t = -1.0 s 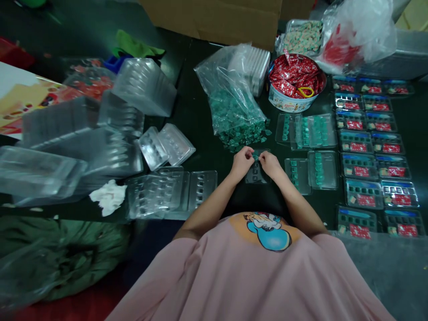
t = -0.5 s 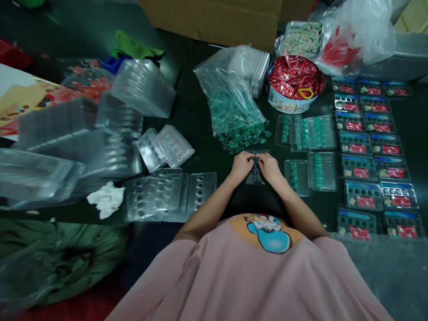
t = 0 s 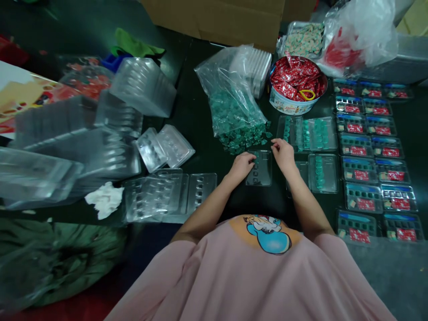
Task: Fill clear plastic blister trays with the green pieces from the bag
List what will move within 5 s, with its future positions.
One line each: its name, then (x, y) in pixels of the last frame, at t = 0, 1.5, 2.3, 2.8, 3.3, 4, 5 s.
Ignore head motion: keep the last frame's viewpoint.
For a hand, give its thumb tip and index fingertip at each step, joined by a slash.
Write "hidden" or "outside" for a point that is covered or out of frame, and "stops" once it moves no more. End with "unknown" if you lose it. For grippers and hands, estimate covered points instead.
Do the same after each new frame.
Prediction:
small green plastic piece: (272, 144) (260, 159) (257, 163) (256, 164) hidden hidden hidden
small green plastic piece: hidden hidden hidden hidden hidden (257, 152) (255, 166)
left hand: (253, 162)/(258, 158) (258, 160)/(255, 158) (252, 163)/(257, 161) (251, 166)/(257, 162) (257, 166)/(258, 163) (254, 154)/(254, 155) (255, 172)/(251, 166)
right hand: (273, 148)/(270, 142) (262, 161)/(262, 162) (262, 163)/(259, 164) (260, 166)/(255, 163) (271, 152)/(266, 149) (262, 151)/(260, 150) (255, 169)/(255, 170)

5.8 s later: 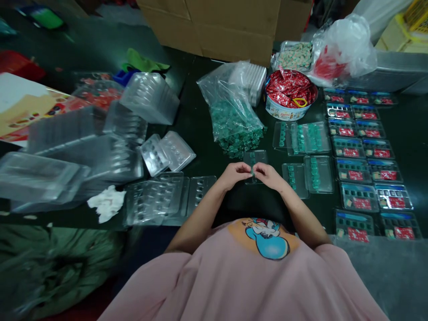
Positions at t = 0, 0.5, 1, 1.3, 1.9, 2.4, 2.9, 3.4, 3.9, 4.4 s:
small green plastic piece: (252, 171) (252, 167) (254, 190) (255, 173) (255, 171) hidden hidden hidden (253, 175) (253, 175)
small green plastic piece: hidden hidden hidden hidden hidden hidden (259, 138) (259, 164) (256, 182) (256, 193)
left hand: (253, 176)/(250, 172) (252, 172)/(247, 169) (253, 193)/(250, 189) (253, 173)/(253, 172) (251, 171)/(256, 169) (253, 174)/(257, 169) (256, 172)/(258, 167) (257, 170)/(256, 164) (257, 187)/(251, 184) (254, 194)/(251, 192)
right hand: (254, 173)/(254, 174) (255, 169)/(257, 170) (257, 189)/(262, 188) (259, 173)/(260, 174) (262, 169)/(257, 168) (261, 151)/(257, 149) (259, 140)/(258, 138) (261, 167)/(260, 165) (260, 185)/(259, 186) (258, 194)/(259, 196)

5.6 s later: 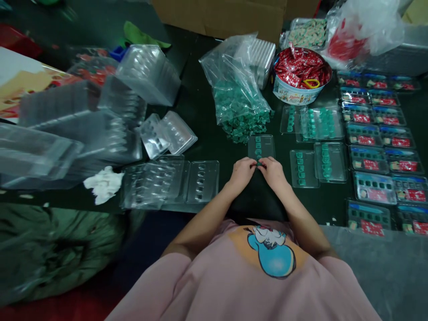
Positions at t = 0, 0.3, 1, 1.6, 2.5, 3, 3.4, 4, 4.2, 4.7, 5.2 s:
clear plastic blister tray: (261, 152) (262, 151) (261, 152) (317, 118) (324, 124) stops
clear plastic blister tray: (203, 182) (203, 182) (203, 182) (203, 182) (204, 182) (239, 177) (248, 169) (248, 175) stops
small green plastic piece: hidden hidden hidden hidden hidden hidden (261, 139) (274, 149) (267, 148) (263, 148) (256, 151)
left hand: (254, 166)/(258, 165) (251, 165)/(255, 164) (248, 164)/(254, 156) (248, 162)/(252, 160) (217, 195)/(220, 192) (254, 197)/(258, 193) (262, 188)/(266, 183) (243, 150)/(244, 150) (243, 149)/(244, 152) (78, 36)/(66, 31) (257, 152)/(256, 151)
right hand: (262, 166)/(258, 162) (259, 167)/(257, 163) (275, 159)/(269, 154) (329, 125)/(324, 118) (219, 183)/(215, 183) (240, 150)/(235, 146) (261, 142)/(260, 138) (273, 151)/(273, 147) (269, 152)/(269, 148) (262, 147)/(264, 142) (258, 154)/(256, 152)

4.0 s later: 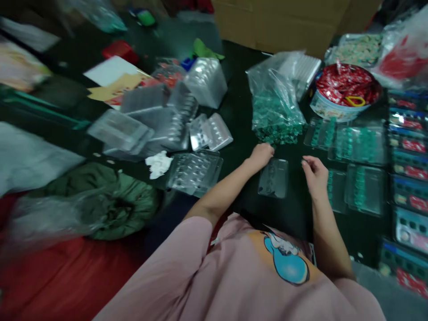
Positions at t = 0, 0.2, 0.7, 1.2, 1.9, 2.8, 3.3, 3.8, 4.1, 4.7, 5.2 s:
small green plastic piece: (303, 160) (296, 158) (292, 157) (286, 159) (285, 166) (284, 155) (276, 148) (277, 152) (278, 154) (276, 159) (275, 159)
left hand: (271, 155)/(271, 155) (271, 154)/(271, 157) (170, 51)/(164, 48) (286, 160)/(285, 159) (270, 165)/(275, 163) (275, 162)/(279, 162) (272, 155)/(277, 149) (277, 153)/(276, 149) (278, 154)/(278, 150) (271, 164)/(274, 161) (272, 164)/(274, 163)
right hand: (302, 162)/(302, 158) (298, 162)/(297, 158) (291, 156)/(294, 152) (287, 162)/(285, 160) (288, 167)/(285, 165) (285, 154)/(281, 154) (278, 149)/(276, 147) (275, 158)/(274, 154) (275, 159)/(281, 159) (280, 158)/(282, 161) (283, 162)/(284, 162)

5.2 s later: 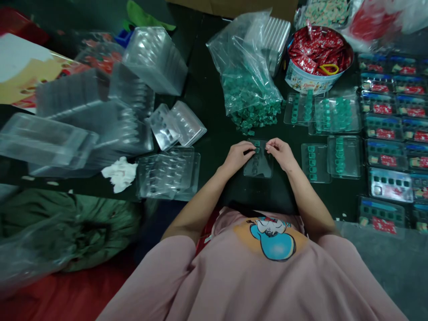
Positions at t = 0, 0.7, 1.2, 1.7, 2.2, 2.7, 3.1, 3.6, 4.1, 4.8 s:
small green plastic piece: hidden (252, 131) (253, 138) (254, 144) (251, 143) (252, 140) (252, 142) (255, 141) hidden hidden
left hand: (255, 152)/(257, 150) (256, 151)/(260, 149) (252, 133)/(250, 137) (254, 140)/(251, 141) (253, 139)/(249, 141) (251, 144)/(253, 138) (249, 142)/(252, 137) (257, 139)/(256, 137) (259, 157)/(260, 152) (261, 158)/(261, 152)
right hand: (266, 147)/(267, 147) (254, 135)/(253, 132) (253, 140)/(252, 138) (256, 145)/(251, 145) (254, 144)/(250, 147) (256, 142)/(251, 143) (258, 142)/(254, 143) (257, 141)/(253, 141) (274, 141)/(270, 141) (251, 129)/(246, 126)

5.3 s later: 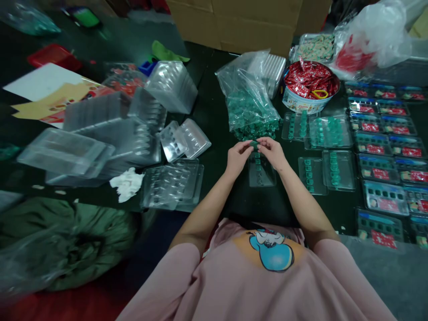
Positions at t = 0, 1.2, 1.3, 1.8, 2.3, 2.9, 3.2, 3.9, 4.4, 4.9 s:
small green plastic piece: (254, 144) (253, 148) (253, 148) (251, 154) (253, 159) (256, 158) (255, 157) (263, 162) (260, 164) (260, 173)
left hand: (253, 148)/(252, 142) (250, 150)/(248, 149) (252, 151)/(249, 149) (252, 156)/(250, 154) (253, 161)/(253, 155) (256, 161)/(256, 153) (255, 158)/(254, 152) (253, 157)/(254, 151) (261, 163)/(259, 160) (259, 174)/(257, 171)
right hand: (257, 146)/(256, 143) (257, 150)/(256, 147) (257, 150)/(256, 148) (253, 157)/(251, 152) (253, 163)/(254, 159) (255, 160)/(257, 160) (256, 157)/(258, 159) (261, 157)/(264, 161) (263, 164)/(264, 167) (261, 172)/(264, 172)

